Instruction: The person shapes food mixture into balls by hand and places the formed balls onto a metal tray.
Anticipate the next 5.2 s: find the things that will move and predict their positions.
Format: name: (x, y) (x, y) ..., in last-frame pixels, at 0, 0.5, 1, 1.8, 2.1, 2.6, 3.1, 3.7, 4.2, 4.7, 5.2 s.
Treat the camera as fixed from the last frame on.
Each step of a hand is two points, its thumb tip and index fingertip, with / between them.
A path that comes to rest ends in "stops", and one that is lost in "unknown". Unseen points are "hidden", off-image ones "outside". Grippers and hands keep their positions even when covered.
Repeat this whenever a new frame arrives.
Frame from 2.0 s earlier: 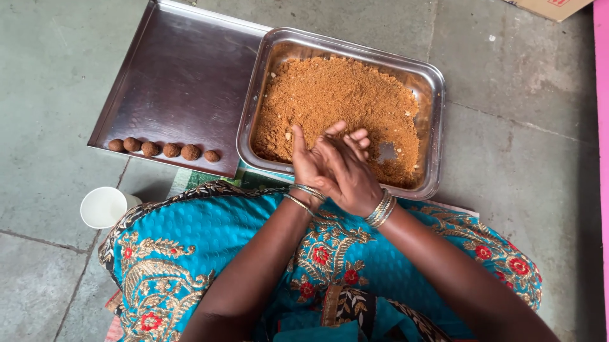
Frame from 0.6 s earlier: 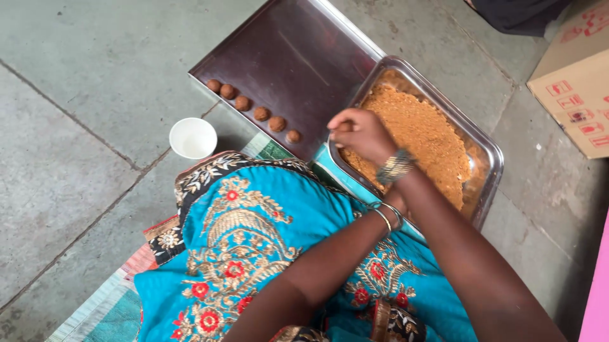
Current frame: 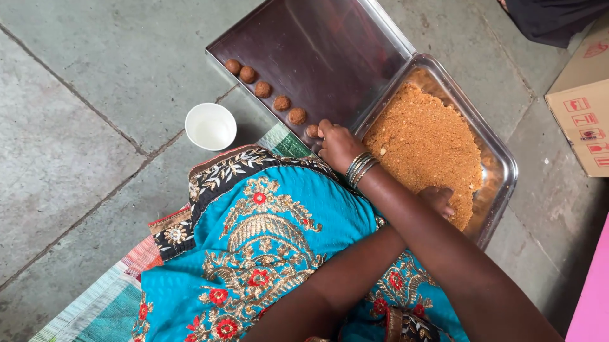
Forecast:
left hand: (450, 206)/(451, 189) (451, 187)/(444, 190) (395, 155)/(402, 160) (290, 165)/(307, 166) stops
right hand: (325, 146)/(324, 133) (320, 143)/(325, 129) (473, 115)/(474, 109) (356, 178)/(355, 162) (349, 181)/(349, 167) (362, 171)/(361, 169) (366, 164)/(364, 162) (366, 171)/(361, 170) (366, 164)/(370, 166) (369, 169)/(367, 165) (369, 173)/(370, 168)

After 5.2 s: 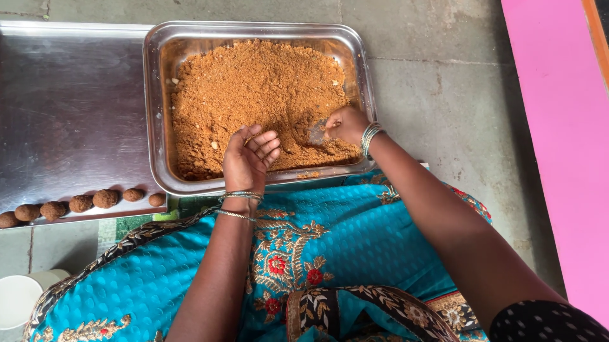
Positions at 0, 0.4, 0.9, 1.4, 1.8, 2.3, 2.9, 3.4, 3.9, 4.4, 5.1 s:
right hand: (326, 133)/(326, 128) (326, 126)/(324, 124) (323, 132)/(325, 121) (328, 132)/(320, 131) (327, 121)/(327, 119) (331, 134)/(322, 133) (325, 129)/(332, 123) (329, 131)/(326, 132) (327, 125)/(330, 127) (327, 134)/(323, 138) (317, 141)/(319, 138)

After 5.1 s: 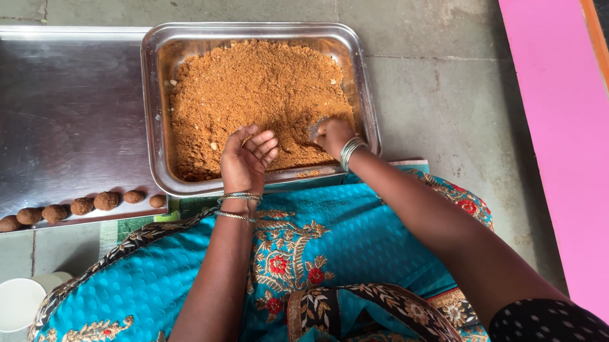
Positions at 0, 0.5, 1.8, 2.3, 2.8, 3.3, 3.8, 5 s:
right hand: (314, 142)/(316, 138) (329, 119)/(327, 117) (328, 126)/(331, 115) (324, 107)/(323, 113) (323, 120)/(322, 114) (326, 110)/(321, 113) (322, 119)/(324, 114) (329, 105)/(326, 108)

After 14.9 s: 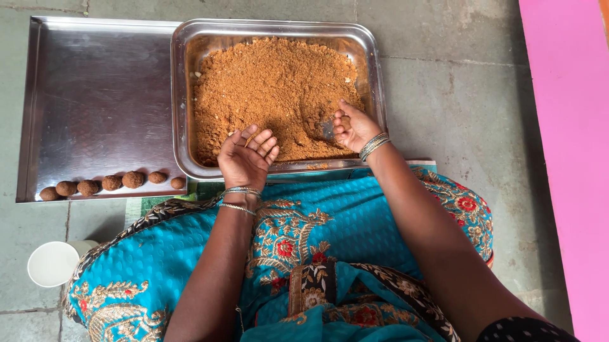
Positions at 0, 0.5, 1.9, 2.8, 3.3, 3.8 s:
small brown lump of food mixture: (344, 126) (339, 127) (333, 123) (331, 122) (339, 123) (340, 127)
right hand: (340, 99)/(337, 113) (334, 116)/(329, 114) (335, 107)/(328, 110) (336, 108)/(328, 110) (334, 107)/(332, 111) (334, 116)/(333, 113)

